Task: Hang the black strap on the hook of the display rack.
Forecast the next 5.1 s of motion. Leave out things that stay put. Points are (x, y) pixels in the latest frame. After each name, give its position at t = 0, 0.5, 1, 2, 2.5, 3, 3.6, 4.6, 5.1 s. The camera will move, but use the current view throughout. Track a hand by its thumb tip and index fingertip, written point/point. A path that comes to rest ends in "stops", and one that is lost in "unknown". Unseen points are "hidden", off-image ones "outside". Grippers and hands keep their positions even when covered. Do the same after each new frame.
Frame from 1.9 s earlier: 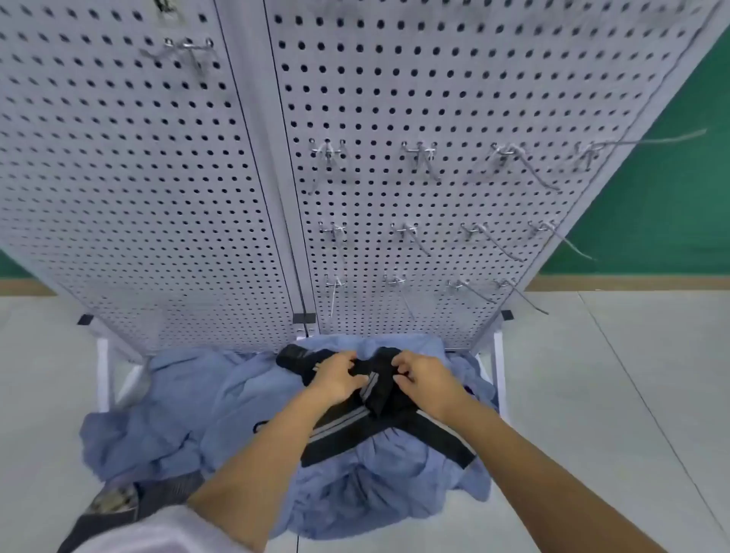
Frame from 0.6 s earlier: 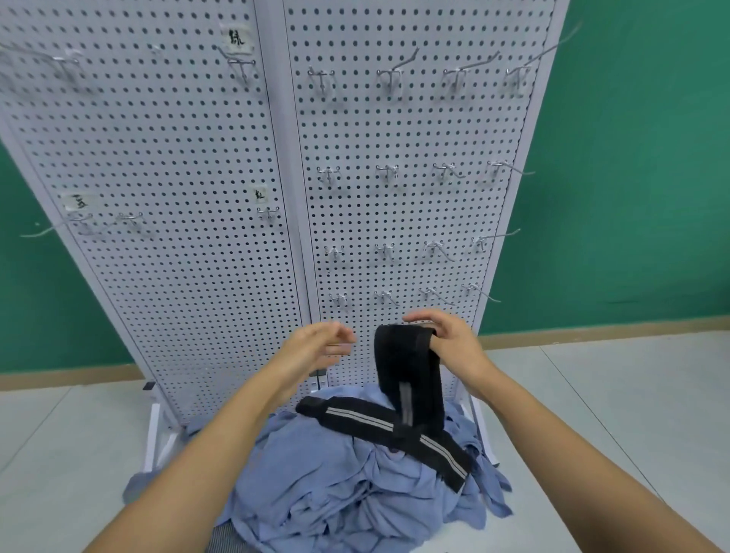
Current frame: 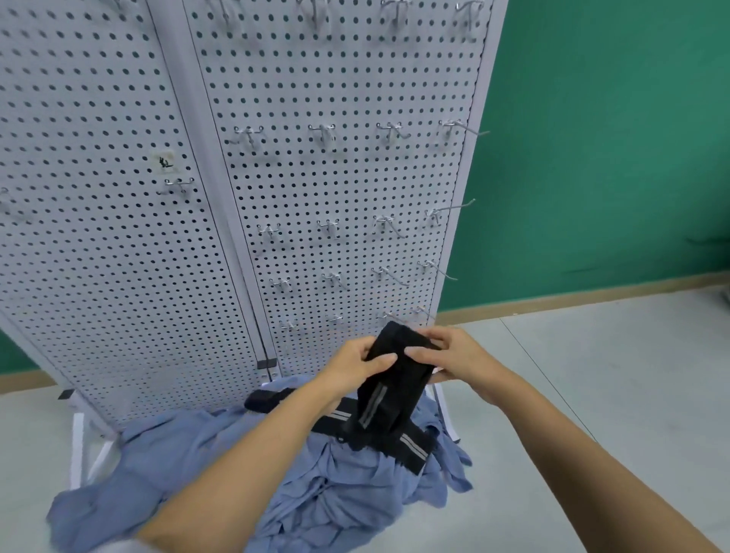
black strap with grey stripes: (392, 376) (444, 335) (442, 321) (434, 326) stops
black strap with grey stripes: (340, 422) (340, 422) (340, 422) (340, 422) (340, 414) (341, 419) (337, 356) (399, 368) (398, 356)
left hand: (394, 354)/(397, 347) (445, 371)/(434, 341) (419, 336)/(422, 318) (426, 345)/(421, 335) (315, 406)/(319, 398) (337, 439)/(337, 399) (338, 341)/(336, 340) (395, 372)/(375, 347) (368, 364)/(381, 353)
right hand: (406, 348)/(402, 338) (453, 322)/(458, 316) (463, 311)/(462, 312) (456, 333)/(446, 321) (364, 411)/(360, 401) (350, 415)/(359, 410) (352, 334)/(363, 317) (404, 360)/(415, 362) (412, 361)/(415, 357)

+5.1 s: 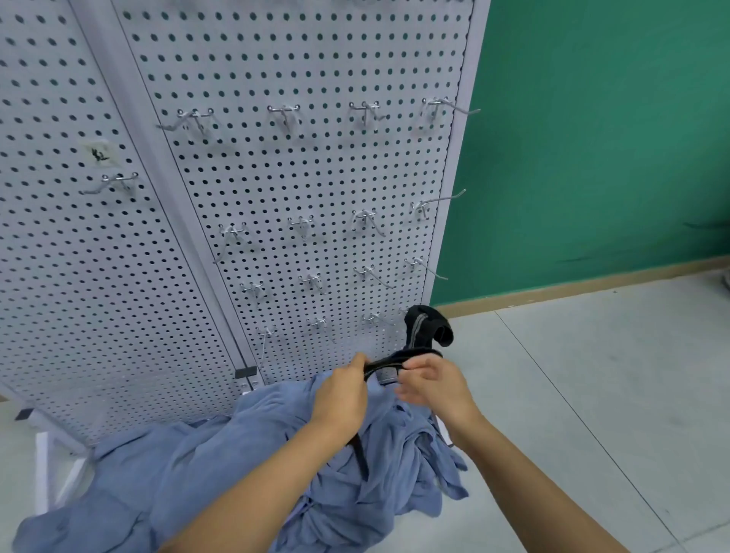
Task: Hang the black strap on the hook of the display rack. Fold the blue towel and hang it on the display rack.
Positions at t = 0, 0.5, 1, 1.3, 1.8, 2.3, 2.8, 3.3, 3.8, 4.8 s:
black strap with grey stripes: (386, 365) (398, 328) (393, 341) (378, 336) (386, 342) stops
blue towel: hidden hidden hidden hidden (315, 451) (300, 449) (255, 404) (242, 435) (203, 399) (149, 438)
left hand: (351, 376)/(365, 362) (382, 327)/(385, 321) (379, 332)/(383, 318) (360, 374)/(359, 359) (299, 461)/(301, 446) (284, 434)/(291, 436) (245, 351)/(235, 352) (262, 343)/(271, 338) outside/(72, 133) outside
right hand: (400, 373)/(403, 369) (421, 327)/(411, 318) (407, 333)/(390, 322) (395, 353)/(384, 337) (340, 455)/(332, 447) (303, 461)/(306, 449) (311, 353)/(318, 355) (255, 219)/(233, 221) (248, 366)/(241, 399) (314, 231)/(312, 249)

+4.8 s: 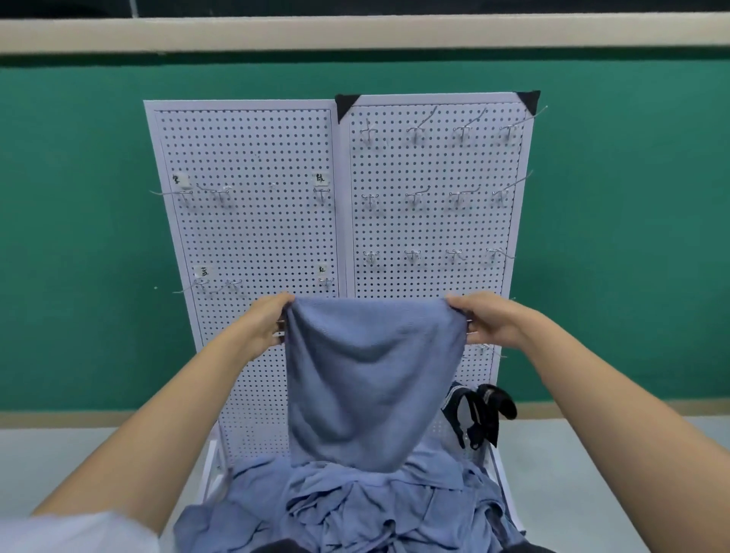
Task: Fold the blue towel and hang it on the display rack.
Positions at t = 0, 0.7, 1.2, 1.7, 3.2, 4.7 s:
blue towel: (371, 376) (363, 383) (375, 364) (378, 383) (395, 379) (374, 364)
left hand: (294, 298)/(302, 307) (284, 302)/(274, 303) (287, 319)/(296, 305) (311, 312)/(309, 319) (374, 315)/(376, 311) (308, 349)/(309, 357)
right hand: (442, 302)/(438, 310) (449, 303)/(455, 306) (464, 310)/(455, 299) (442, 313)/(454, 320) (405, 328)/(412, 320) (436, 345)/(440, 354)

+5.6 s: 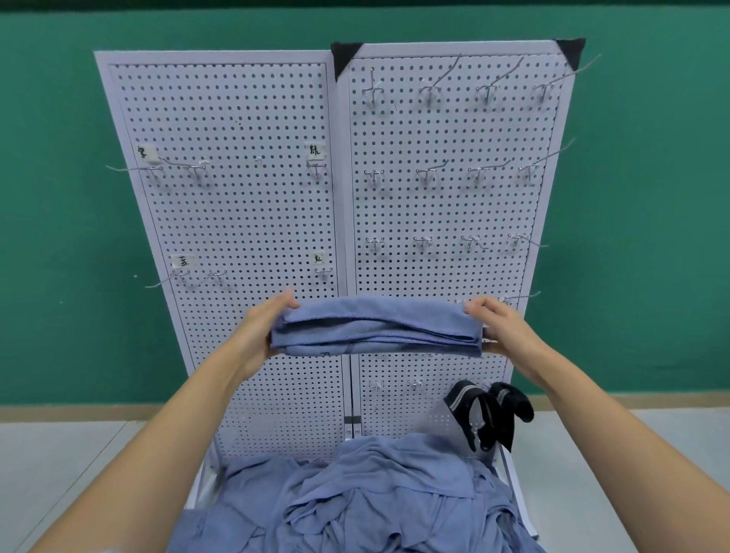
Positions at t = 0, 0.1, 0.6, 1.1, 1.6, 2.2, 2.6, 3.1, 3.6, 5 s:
blue towel: (378, 326) (386, 327) (457, 342) (462, 316) (443, 401) (434, 381) (425, 393) (421, 400) (421, 400) hidden
blue towel: hidden hidden hidden hidden hidden hidden hidden hidden (420, 486) (439, 410)
left hand: (296, 292)/(301, 312) (318, 315)/(306, 318) (408, 320)/(417, 328) (436, 343)/(437, 324) (426, 396)/(431, 387) (419, 376)/(424, 366) (409, 397)/(411, 383) (398, 429)/(398, 418) (401, 490)/(406, 478) (415, 322)/(431, 325)
right hand: (464, 310)/(466, 318) (465, 311)/(469, 306) (459, 267)/(462, 260) (510, 279)/(512, 278) (447, 417)/(451, 384) (451, 378)/(443, 368) (448, 399)/(439, 391) (452, 441)/(443, 431) (431, 489)/(426, 477) (446, 294)/(445, 288)

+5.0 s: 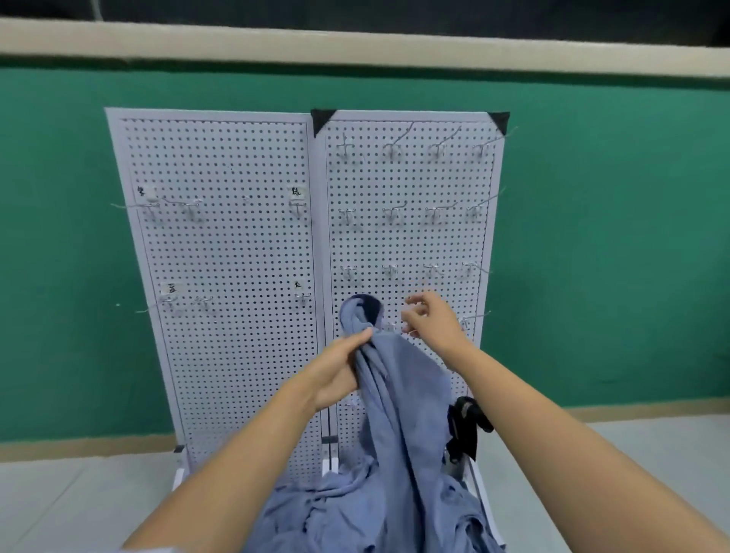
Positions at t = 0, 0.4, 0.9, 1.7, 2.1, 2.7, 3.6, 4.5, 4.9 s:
blue towel: (399, 405) (383, 398) (368, 408) (374, 406) (377, 411) (371, 392) (378, 388) (362, 411) (389, 422)
left hand: (379, 332)/(392, 335) (364, 294)/(382, 300) (325, 296)/(348, 311) (286, 329)/(303, 312) (274, 311)/(281, 317) (277, 300)/(277, 300) (276, 309)/(278, 316) (355, 327)/(366, 321) (367, 342)/(357, 329)
right hand: (404, 310)/(404, 306) (397, 345)/(388, 358) (401, 340)/(389, 346) (453, 318)/(442, 324) (453, 312)/(447, 314) (464, 302)/(466, 303) (457, 306)/(470, 319) (377, 354)/(377, 328) (379, 342)/(391, 347)

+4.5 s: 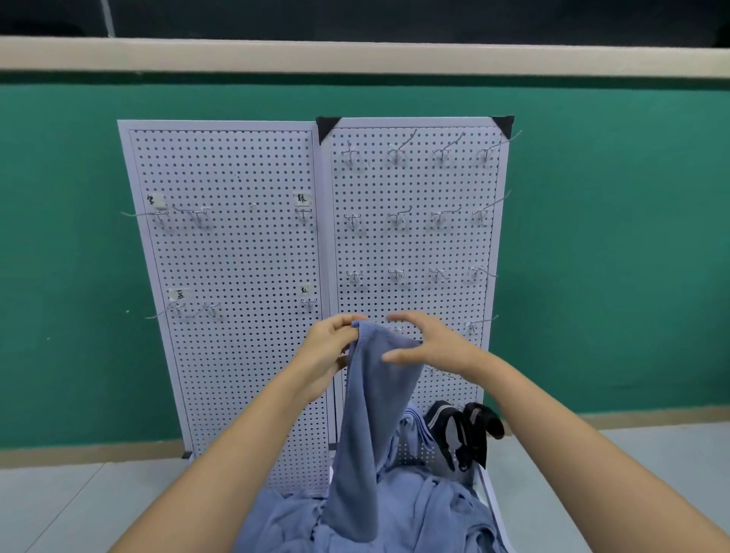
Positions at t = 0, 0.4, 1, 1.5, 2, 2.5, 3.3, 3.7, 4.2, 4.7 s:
blue towel: (370, 416) (397, 428) (392, 436) (387, 363) (374, 418) (359, 386) (399, 402) (370, 388) (367, 445) (359, 408)
left hand: (361, 331)/(372, 325) (373, 347)/(364, 333) (351, 360)/(345, 353) (345, 396)/(359, 413) (288, 404)/(294, 407) (254, 377)/(265, 377) (382, 415)/(359, 388) (343, 405)/(345, 391) (353, 449)/(360, 441) (345, 406)/(348, 399)
right hand: (384, 358)/(383, 333) (385, 346)/(398, 351) (378, 342)/(395, 355) (427, 291)/(421, 305) (446, 396)/(448, 408) (449, 374)/(440, 373) (383, 346)/(386, 336) (410, 371)/(409, 360) (382, 449)/(376, 440) (372, 412)/(373, 402)

